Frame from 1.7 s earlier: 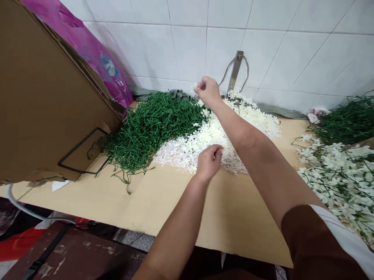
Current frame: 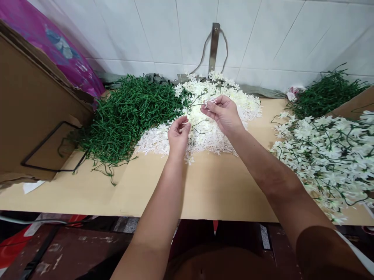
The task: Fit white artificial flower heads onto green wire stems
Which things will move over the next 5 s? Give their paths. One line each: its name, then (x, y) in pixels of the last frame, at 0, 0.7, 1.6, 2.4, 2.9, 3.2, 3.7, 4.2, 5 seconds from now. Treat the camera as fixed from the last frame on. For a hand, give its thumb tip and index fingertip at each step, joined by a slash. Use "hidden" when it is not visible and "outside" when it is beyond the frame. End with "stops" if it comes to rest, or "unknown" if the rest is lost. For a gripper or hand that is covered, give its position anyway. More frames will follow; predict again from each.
branched green wire stem: (198, 121) (216, 129) (213, 137) (211, 141) (216, 144) (215, 150) (212, 152) (211, 156) (212, 156)
white artificial flower head: (206, 104) (231, 128) (223, 145) (228, 132) (223, 132) (222, 133) (219, 135) (217, 141) (219, 143)
thin bent green wire stem: (195, 107) (200, 124) stops
left hand: (191, 121)/(188, 118) (215, 132)/(215, 139) (213, 131)/(208, 142) (211, 127)/(212, 132) (218, 132)/(214, 142) (219, 134)/(214, 145) (218, 135)/(212, 147) (219, 140)/(210, 150) (220, 141)/(210, 152)
right hand: (203, 102)/(214, 105) (226, 125)/(232, 127) (223, 148)/(226, 145) (225, 131)/(228, 132) (224, 130)/(228, 130) (222, 133)/(224, 134) (217, 137)/(221, 137) (215, 145)/(220, 141) (216, 148)/(220, 144)

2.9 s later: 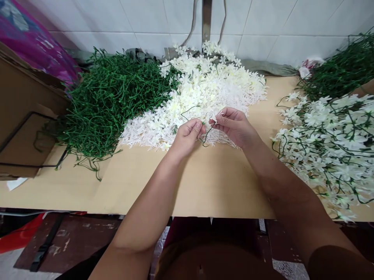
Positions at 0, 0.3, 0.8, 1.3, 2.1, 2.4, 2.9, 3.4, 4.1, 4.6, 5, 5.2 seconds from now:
branched green wire stem: (206, 135) (205, 142) (201, 145) (202, 149) (202, 149) (201, 150) (201, 152) (207, 134) (206, 136) (210, 161) stops
white artificial flower head: (213, 120) (210, 121) (208, 124) (206, 131) (210, 134) (210, 134) (210, 138) (214, 124) (230, 129) (230, 165) stops
white artificial flower head: hidden hidden hidden hidden hidden hidden hidden hidden hidden hidden (219, 125) (212, 124)
left hand: (207, 121)/(205, 133) (209, 123)/(205, 137) (207, 124)/(203, 138) (210, 130)/(201, 142) (211, 132)/(201, 144) (212, 131)/(201, 143) (213, 133)/(203, 145) (214, 124)/(208, 138) (210, 124)/(210, 130) (221, 162)/(217, 166) (218, 147)/(215, 152) (212, 130)/(210, 125)
right hand: (215, 117)/(221, 118) (212, 121)/(216, 122) (206, 127)/(213, 126) (204, 137)/(212, 131) (206, 140)/(213, 135) (205, 141)/(212, 134) (205, 142)/(212, 136) (210, 128)/(219, 123) (225, 133)/(232, 127) (218, 141)/(217, 140) (217, 124)/(221, 123) (213, 126)/(218, 124)

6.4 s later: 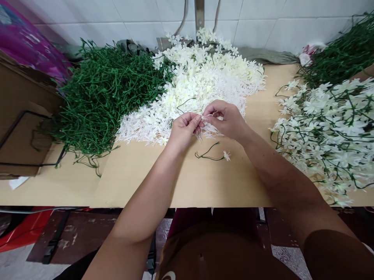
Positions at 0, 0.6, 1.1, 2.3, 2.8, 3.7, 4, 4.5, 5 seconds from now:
white artificial flower head: (202, 119) (206, 127) (208, 129) (203, 116) (204, 117) (201, 116) (200, 117) stops
left hand: (206, 114)/(201, 122) (207, 124)/(207, 129) (208, 127)/(209, 130) (205, 115)/(201, 123) (206, 118)/(202, 126) (204, 115)/(199, 116) (200, 116)/(197, 120) (198, 118)/(196, 123) (198, 118)/(197, 123)
right hand: (206, 116)/(208, 117) (237, 125)/(235, 127) (241, 125)/(238, 126) (206, 118)/(211, 119) (207, 119)/(210, 121) (197, 117)/(205, 118) (196, 117)/(204, 120) (201, 118)/(206, 121) (201, 119)/(205, 121)

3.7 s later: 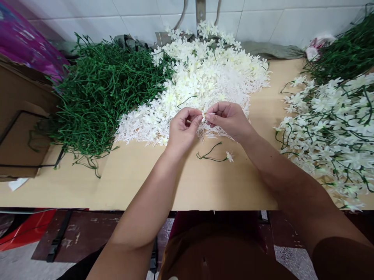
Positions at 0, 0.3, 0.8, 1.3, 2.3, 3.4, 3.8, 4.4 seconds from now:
left hand: (206, 114)/(201, 116) (202, 116)/(198, 119) (200, 118)/(198, 122) (200, 118)/(198, 123) (200, 118)/(198, 123) (201, 119)/(198, 123) (204, 116)/(199, 119) (196, 110)/(189, 117)
right hand: (199, 117)/(207, 118) (198, 116)/(206, 120) (203, 118)/(208, 120) (203, 119)/(207, 121) (206, 120)/(206, 120) (203, 122)/(209, 121) (202, 117)/(210, 119) (215, 112)/(218, 116)

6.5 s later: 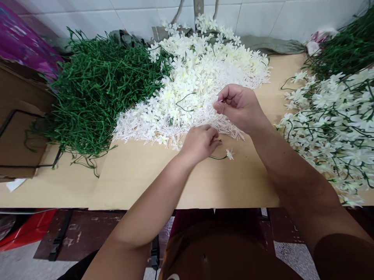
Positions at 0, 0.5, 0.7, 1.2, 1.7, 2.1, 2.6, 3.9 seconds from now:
branched green wire stem: (216, 156) (208, 141) (207, 141) (206, 122) (207, 119) (204, 121) stops
white artificial flower head: (230, 155) (214, 145) (214, 147) (202, 139) stops
white artificial flower head: (217, 101) (212, 108) (207, 117) (215, 114) (213, 113) (209, 115) (205, 119) (208, 119)
left hand: (218, 140)/(217, 139) (209, 127)/(212, 125) (211, 123)/(210, 125) (214, 114)/(205, 122) (214, 116)/(206, 121) (212, 117)/(203, 122) (211, 119)/(199, 125) (211, 117)/(202, 125)
right hand: (206, 106)/(218, 104) (206, 113)/(216, 110) (204, 119)/(213, 112) (212, 113)/(217, 112) (215, 113)/(217, 112) (210, 117)/(213, 115) (203, 125)/(210, 121) (208, 121)/(210, 118)

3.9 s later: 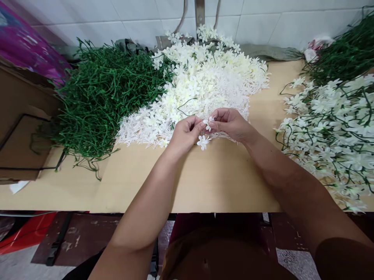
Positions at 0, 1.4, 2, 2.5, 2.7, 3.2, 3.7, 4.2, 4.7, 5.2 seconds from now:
forked green wire stem: hidden hidden hidden (220, 119) (222, 120) (217, 131) (217, 135) (218, 126) outside hidden
left hand: (212, 122)/(202, 130) (212, 125)/(201, 135) (212, 122)/(203, 132) (208, 122)/(207, 132) (214, 124)/(209, 134) (218, 128)/(208, 142) (223, 141)/(209, 149) (215, 137)/(203, 148) (234, 194)/(221, 192) (226, 230)/(226, 231)
right hand: (208, 125)/(211, 123) (200, 135)/(209, 128) (198, 128)/(209, 125) (370, 76)/(371, 72) (247, 132)/(251, 98) (218, 130)/(221, 132) (220, 128)/(223, 135) (216, 114)/(226, 120) outside (300, 71)/(313, 77)

